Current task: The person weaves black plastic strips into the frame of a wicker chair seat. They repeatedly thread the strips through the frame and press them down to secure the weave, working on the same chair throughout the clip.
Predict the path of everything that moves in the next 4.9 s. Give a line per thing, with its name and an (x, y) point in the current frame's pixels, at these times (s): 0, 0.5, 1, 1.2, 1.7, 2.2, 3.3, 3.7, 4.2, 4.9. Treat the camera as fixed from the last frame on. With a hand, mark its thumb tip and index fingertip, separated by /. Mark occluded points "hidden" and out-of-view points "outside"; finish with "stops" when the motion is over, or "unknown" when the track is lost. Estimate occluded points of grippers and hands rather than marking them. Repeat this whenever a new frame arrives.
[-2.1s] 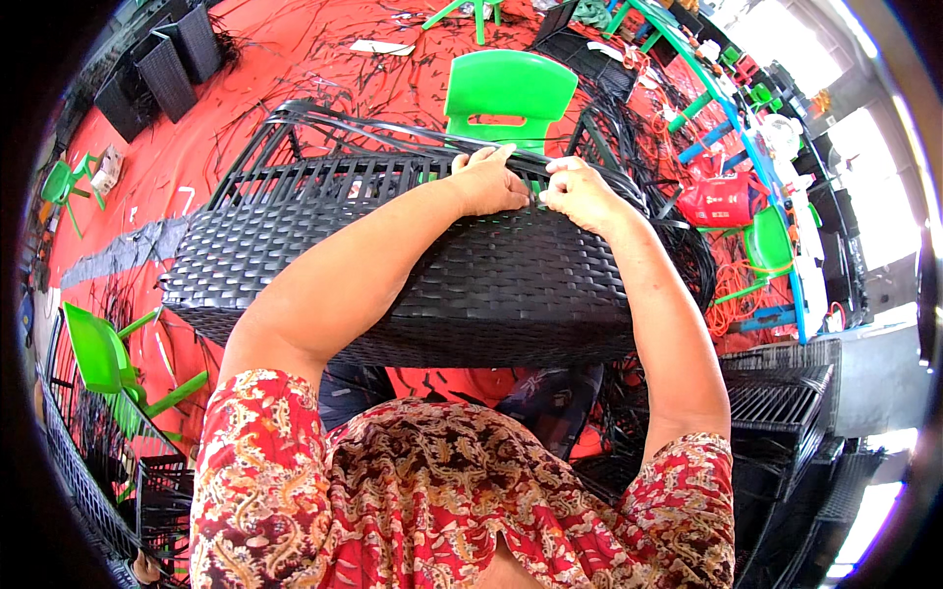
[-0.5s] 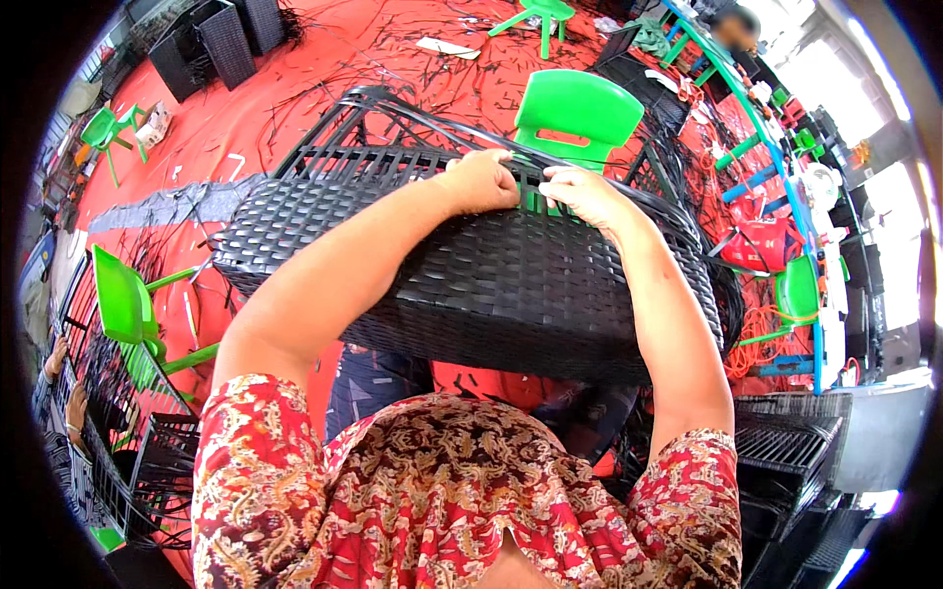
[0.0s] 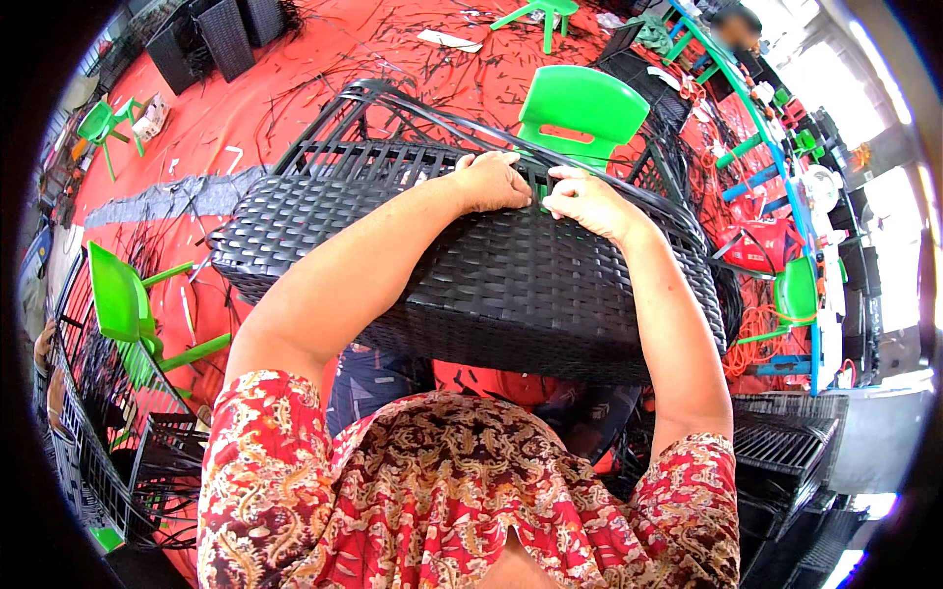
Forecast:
black plastic weaving strip: (538, 191) (504, 175) (495, 186) (484, 159) (465, 177) (428, 154) (391, 165) (367, 146) (355, 163) (328, 164)
left hand: (524, 206)/(526, 205) (485, 189)/(484, 189) (485, 198)/(482, 196) (482, 171)/(482, 172) (449, 192)/(447, 192) (419, 164)/(417, 171) (376, 182)/(378, 182) (359, 152)/(356, 160) (342, 173)/(338, 183) (313, 179)/(318, 174)
right hand: (550, 205)/(558, 213) (516, 183)/(519, 187) (502, 197)/(517, 199) (486, 180)/(492, 176) (475, 185)/(481, 191) (432, 168)/(445, 176) (402, 175)/(405, 179) (375, 160)/(380, 159) (364, 175)/(373, 176) (335, 165)/(345, 171)

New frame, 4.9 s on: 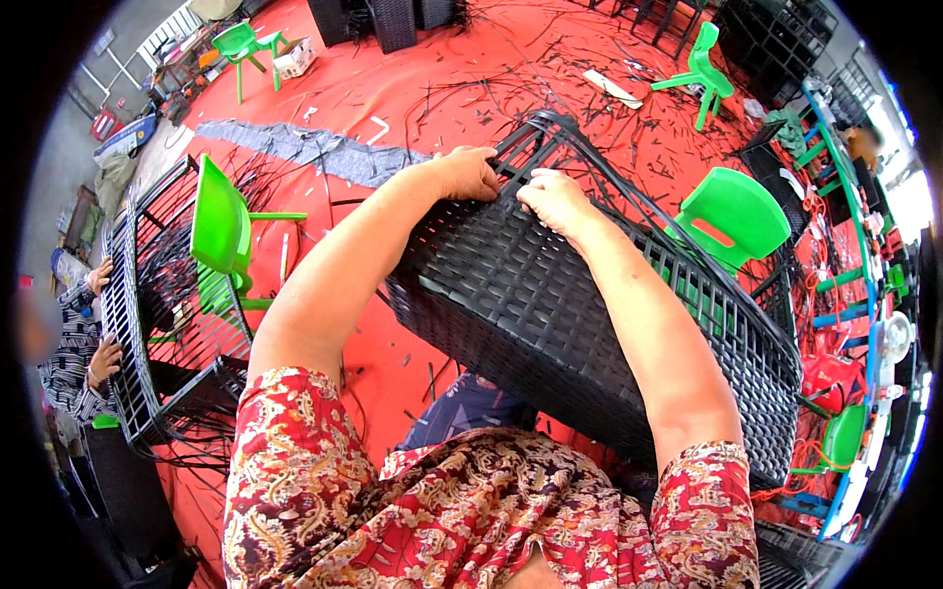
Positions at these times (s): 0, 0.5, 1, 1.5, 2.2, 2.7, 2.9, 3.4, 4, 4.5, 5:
black plastic weaving strip: (510, 190) (507, 191) (533, 178) (507, 167) (490, 164) (506, 150) (478, 171) (475, 183) (473, 184) (435, 163) (312, 168)
left hand: (490, 199)/(493, 194) (499, 200)/(497, 203) (493, 201)/(494, 202) (468, 162)/(474, 157) (468, 162)/(472, 154) (466, 162)/(471, 153) (469, 159)/(474, 150) (461, 176)/(455, 180) (463, 183)/(455, 184) (428, 178)/(426, 187) (313, 155)/(314, 154)
right hand: (521, 196)/(525, 204) (508, 201)/(526, 202) (564, 172)/(563, 180) (544, 160)/(541, 169) (516, 142)/(513, 152) (566, 113)/(557, 118) (489, 174)/(488, 182) (490, 181)/(491, 186) (480, 183)/(483, 191) (452, 180)/(450, 176) (652, 368)/(654, 363)

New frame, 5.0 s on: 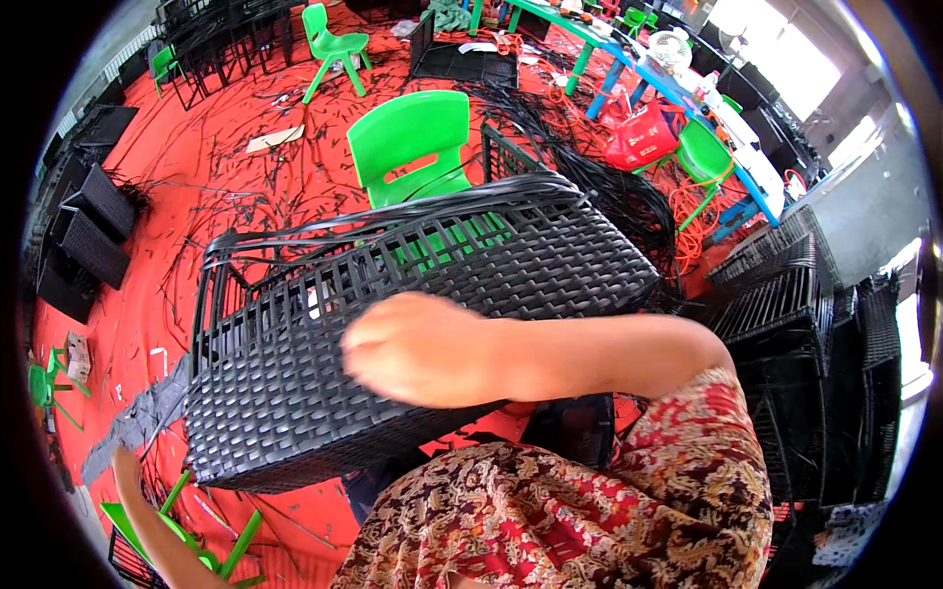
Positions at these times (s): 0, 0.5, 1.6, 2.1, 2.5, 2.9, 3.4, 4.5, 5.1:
black plastic weaving strip: (147, 442) (155, 387) hidden hidden hidden hidden hidden hidden hidden
black plastic weaving strip: hidden hidden hidden hidden (566, 191) (538, 195) (473, 232) (602, 183) (584, 190)
left hand: (139, 432)/(138, 432) (140, 356)/(140, 340) (367, 349)/(352, 310) (226, 389)/(223, 364) (328, 274)/(333, 263) (493, 223)/(491, 213) (338, 244)/(323, 267) (572, 192)/(556, 203) (582, 174)/(571, 192)
right hand: (370, 381)/(374, 372) (563, 227)/(559, 212) (422, 349)/(396, 298) (426, 345)/(403, 299) (582, 196)/(575, 193) (574, 196)/(564, 198) (595, 264)/(586, 260) (671, 168)/(653, 116) (600, 193)/(593, 198)

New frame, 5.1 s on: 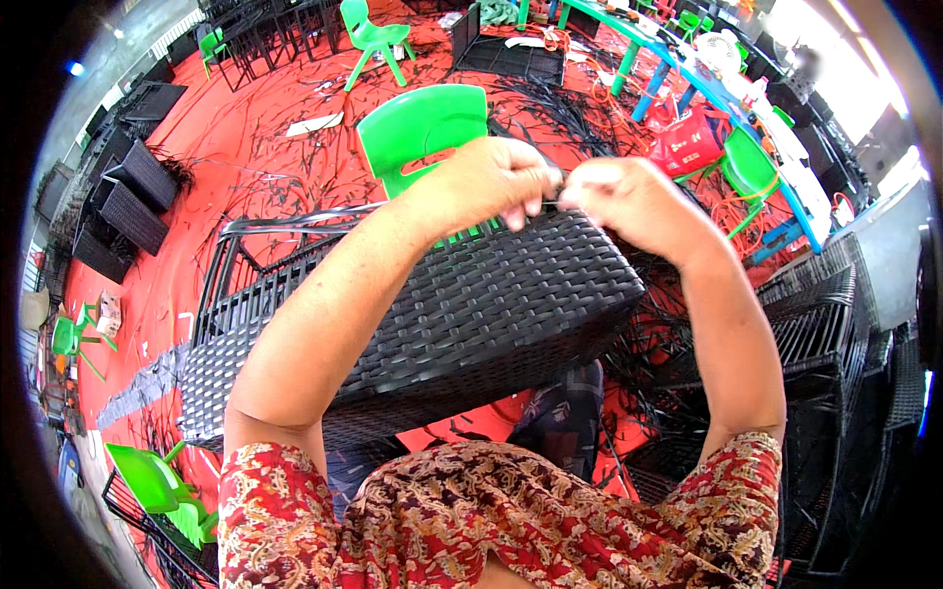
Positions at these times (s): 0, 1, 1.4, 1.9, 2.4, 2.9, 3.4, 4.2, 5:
black plastic weaving strip: (558, 191) (549, 194) (552, 203) (506, 197) (512, 210) (481, 207) (473, 222) (433, 227) (400, 239)
left hand: (552, 174)/(543, 194) (529, 222)/(528, 219) (539, 220)/(540, 209) (501, 206)/(500, 206) (503, 228)/(503, 223) (479, 210)/(479, 217) (465, 235)/(468, 231) (427, 252)/(424, 244) (389, 254)/(389, 248)
right hand: (577, 195)/(574, 201) (571, 204)/(583, 205) (563, 202)/(573, 205) (515, 201)/(531, 212) (516, 209)/(530, 210) (486, 212)/(493, 215) (481, 225)/(493, 221) (445, 228)/(461, 226) (409, 240)/(433, 236)

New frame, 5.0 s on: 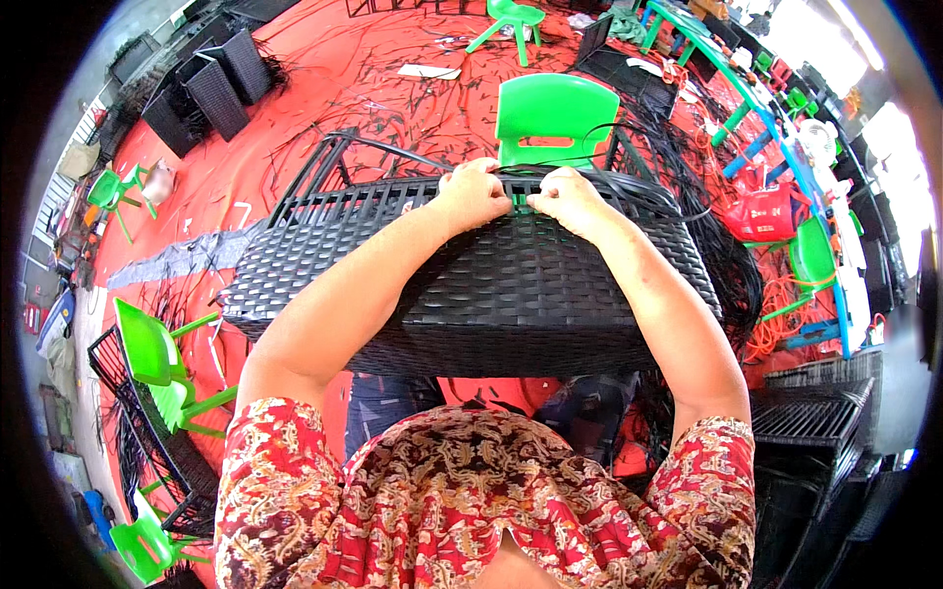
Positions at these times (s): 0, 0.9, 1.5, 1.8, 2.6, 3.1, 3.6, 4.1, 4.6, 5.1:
black plastic weaving strip: (520, 199) (485, 175) (480, 196) (458, 195) (458, 188) (439, 194) (446, 203) (468, 165) (425, 177) (405, 197)
left hand: (505, 208)/(505, 203) (475, 186)/(483, 179) (465, 209)/(462, 212) (454, 210)/(453, 203) (451, 206)/(455, 205) (420, 205)/(420, 200) (437, 217)/(437, 216) (429, 207)/(430, 208) (400, 197)/(410, 184) (394, 197)/(401, 187)
right hand: (529, 202)/(550, 207) (485, 189)/(498, 194) (489, 199)/(497, 203) (479, 199)/(490, 199) (464, 194)/(474, 193) (454, 199)/(468, 204) (456, 208)/(467, 209) (512, 129)/(509, 131) (448, 160)/(452, 170) (412, 202)/(423, 208)

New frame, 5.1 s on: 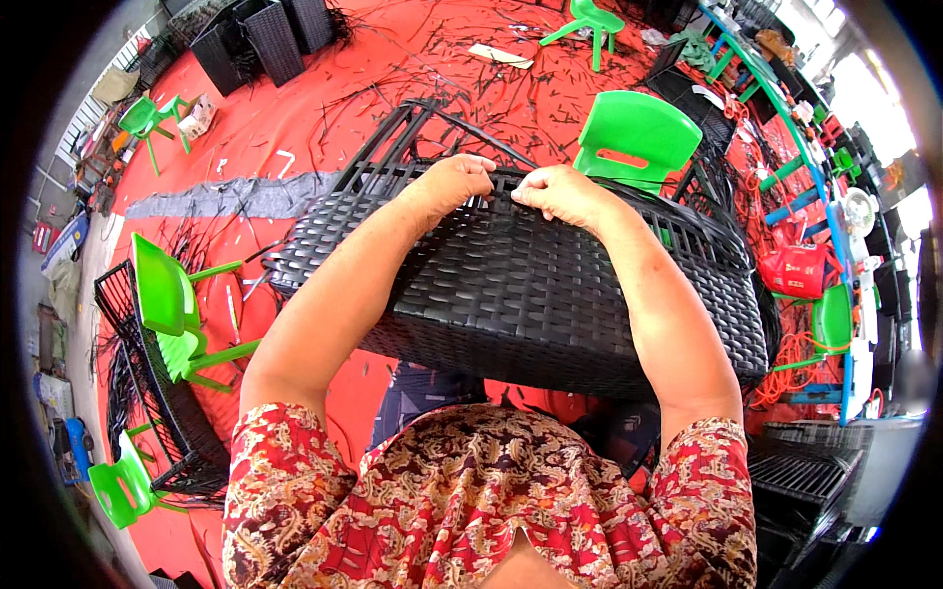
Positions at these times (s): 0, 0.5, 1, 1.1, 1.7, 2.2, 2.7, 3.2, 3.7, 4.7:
black plastic weaving strip: (502, 188) (506, 196) (501, 194) (494, 186) (471, 189) (446, 167) (432, 185) (403, 166) (402, 182) (374, 181)
left hand: (492, 186)/(496, 176) (490, 212)/(488, 208) (486, 202)/(484, 203) (477, 186)/(478, 189) (458, 203)/(462, 197) (439, 171)/(439, 178) (420, 199)/(424, 196) (398, 178)/(398, 182) (391, 197)/(393, 192) (360, 190)/(359, 195)
right hand: (512, 197)/(519, 205) (521, 203)/(534, 207) (512, 206)/(523, 206) (511, 195)/(519, 197) (480, 200)/(491, 202) (453, 171)/(459, 174) (440, 193)/(451, 191) (404, 175)/(413, 177) (407, 187)/(423, 185) (380, 185)/(394, 188)

